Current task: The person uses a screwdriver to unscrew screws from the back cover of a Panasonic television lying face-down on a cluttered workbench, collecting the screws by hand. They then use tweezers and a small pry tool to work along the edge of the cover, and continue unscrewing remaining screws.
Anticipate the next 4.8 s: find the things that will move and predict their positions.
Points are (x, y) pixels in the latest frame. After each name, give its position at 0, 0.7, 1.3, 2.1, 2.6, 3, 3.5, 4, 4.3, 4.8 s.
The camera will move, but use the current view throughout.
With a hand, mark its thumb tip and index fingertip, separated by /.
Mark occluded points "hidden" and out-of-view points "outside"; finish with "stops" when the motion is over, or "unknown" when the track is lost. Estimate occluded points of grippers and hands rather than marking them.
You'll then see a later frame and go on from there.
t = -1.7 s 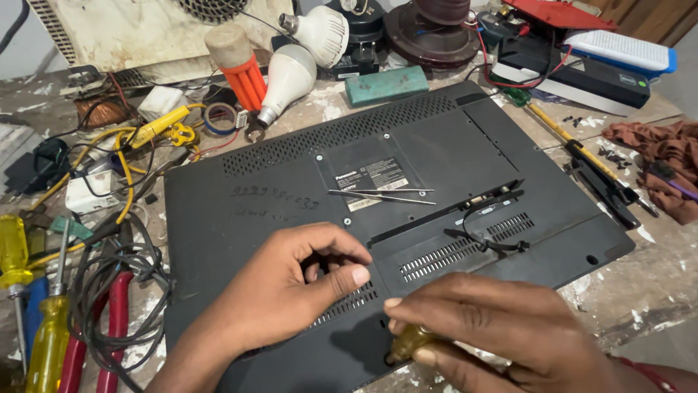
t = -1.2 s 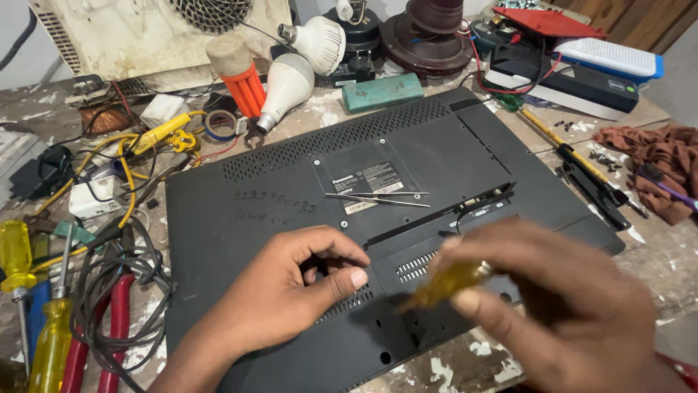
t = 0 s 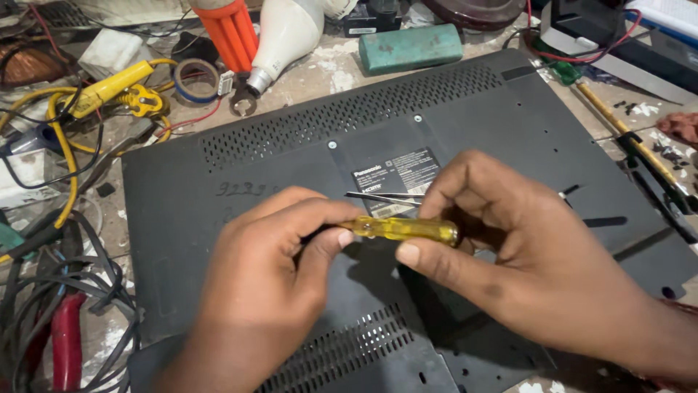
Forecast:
small screwdriver with translucent yellow handle: (387, 228) (370, 214) (375, 221) (342, 215) (350, 219) (487, 262) (510, 383) outside outside outside
left hand: (345, 230)/(354, 213) (333, 233)/(337, 214) (339, 241)/(341, 221) (313, 228)/(318, 198) (314, 232)/(321, 203) (372, 295)/(366, 225) (364, 286)/(366, 235) (368, 293)/(370, 244) (380, 320)/(378, 274) (389, 366)/(399, 322)
right hand: (410, 256)/(430, 227) (395, 233)/(391, 203) (394, 238)/(375, 202) (355, 250)/(346, 215) (370, 248)/(352, 205) (527, 274)/(497, 246) (514, 389)/(515, 375) outside outside outside

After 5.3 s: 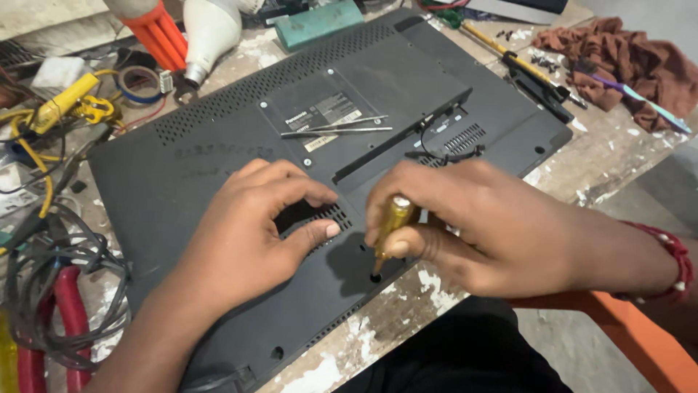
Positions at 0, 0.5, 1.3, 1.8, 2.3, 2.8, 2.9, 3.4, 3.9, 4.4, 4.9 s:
small screwdriver with translucent yellow handle: (390, 231) (386, 244) (406, 206) (413, 196) (406, 188) (397, 166) (383, 158) (360, 196) (365, 221) (368, 228) (392, 232)
left hand: (331, 233)/(330, 201) (327, 234)/(327, 203) (347, 325)/(329, 180) (338, 306)/(340, 188) (335, 310)/(333, 188) (317, 191)/(315, 160) (321, 187)/(321, 162) (321, 182)/(321, 159) (326, 194)/(323, 170) (294, 204)/(298, 180) (299, 219)/(292, 196)
right hand: (386, 252)/(377, 225) (391, 261)/(381, 237) (423, 216)/(412, 187) (427, 205)/(425, 173) (422, 192)/(417, 166) (417, 154)/(394, 141) (392, 150)/(370, 141) (361, 205)/(359, 190) (361, 257)/(353, 214) (368, 258)/(332, 203) (389, 243)/(353, 196)

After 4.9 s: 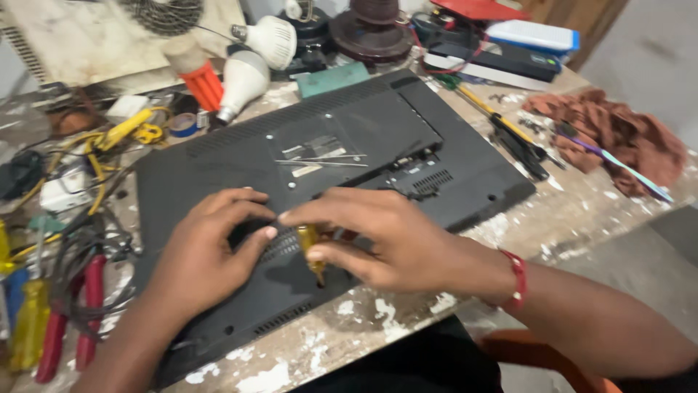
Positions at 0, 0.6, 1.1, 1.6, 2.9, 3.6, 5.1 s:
small screwdriver with translucent yellow handle: (311, 249) (304, 236) (298, 195) (290, 229) (295, 219) (280, 231) (287, 237)
left hand: (268, 237)/(267, 218) (270, 232)/(264, 205) (291, 204)/(276, 160) (286, 203)/(274, 163) (287, 204)/(275, 165) (287, 204)/(273, 164) (288, 206)/(276, 170)
right hand: (310, 258)/(281, 218) (320, 239)/(295, 203) (314, 187)/(296, 159) (308, 228)/(291, 209) (321, 214)/(300, 199) (301, 236)/(291, 221) (316, 241)/(273, 215)

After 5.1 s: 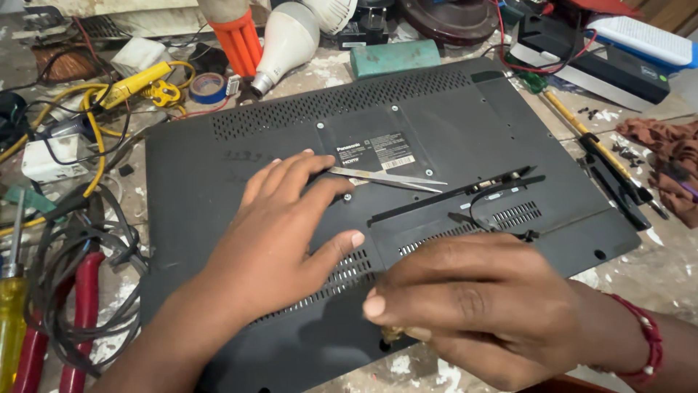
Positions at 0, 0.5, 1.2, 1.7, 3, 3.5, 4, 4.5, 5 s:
small screwdriver with translucent yellow handle: (390, 331) (393, 323) (391, 331) (372, 339) (400, 314) (416, 326) (424, 306) (419, 297) (394, 325)
left hand: (355, 240)/(343, 186) (356, 243)/(345, 186) (343, 273)/(322, 218) (330, 283)/(321, 219) (346, 273)/(321, 221) (340, 273)/(313, 226) (335, 271)/(310, 225) (341, 271)/(315, 239) (337, 270)/(310, 230)
right hand: (425, 333)/(380, 302) (396, 347)/(362, 295) (403, 346)/(374, 294) (390, 356)/(338, 321) (410, 336)/(373, 259) (418, 346)/(402, 259) (424, 322)/(422, 231) (420, 313)/(407, 227) (397, 344)/(386, 265)

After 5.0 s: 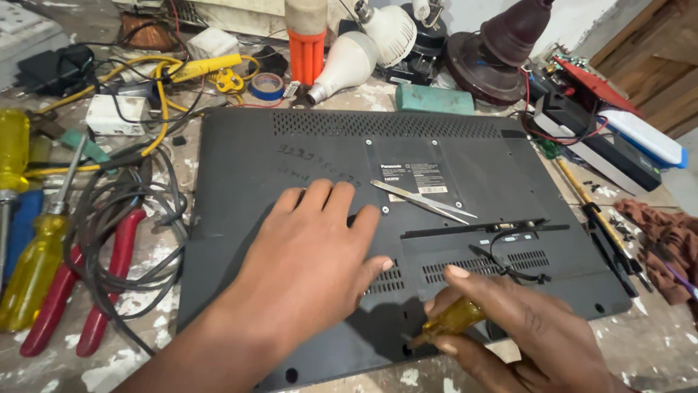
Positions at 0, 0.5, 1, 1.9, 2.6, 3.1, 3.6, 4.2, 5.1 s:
small screwdriver with translucent yellow handle: (445, 322) (443, 343) (454, 316) (477, 323) (469, 326) (459, 343) (488, 254) (401, 177) (464, 269)
left hand: (382, 269)/(362, 229) (385, 271)/(364, 227) (389, 267)/(368, 219) (386, 263)/(370, 216) (393, 270)/(370, 224) (396, 267)/(368, 226) (410, 263)/(403, 240) (368, 192)/(374, 185) (384, 208)/(386, 199)
right hand: (437, 343)/(452, 265) (446, 367)/(443, 298) (444, 341)/(461, 263) (458, 349)/(483, 267) (455, 349)/(477, 261) (454, 364)/(467, 295) (482, 269)/(508, 195) (425, 167)/(415, 170) (469, 272)/(453, 275)

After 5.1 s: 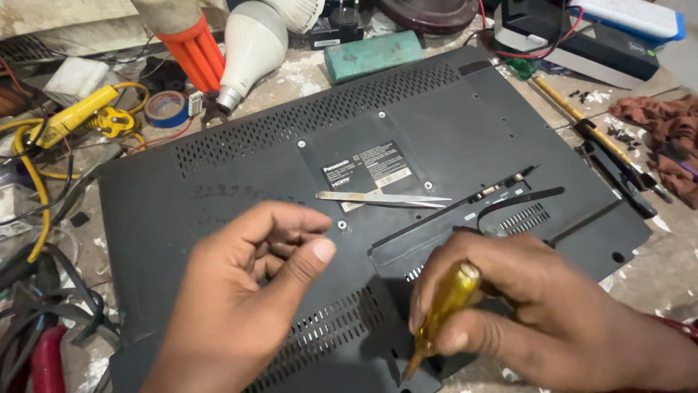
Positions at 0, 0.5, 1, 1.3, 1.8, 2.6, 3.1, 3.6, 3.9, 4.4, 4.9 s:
small screwdriver with translucent yellow handle: (438, 314) outside outside outside outside outside outside outside (434, 278) (370, 236) (314, 267)
left hand: (326, 247)/(330, 228) (342, 273)/(341, 256) (341, 278)/(340, 258) (342, 279)/(339, 256) (351, 288)/(350, 266) (353, 296)/(349, 272) (355, 297)/(351, 273) (356, 300)/(350, 276) (366, 302)/(377, 288) (301, 245)/(310, 233) (7, 316)/outside
right hand: (443, 329)/(429, 317) outside outside outside outside outside outside outside (461, 306)/(443, 265) (380, 258)/(375, 235) (334, 283)/(343, 250)

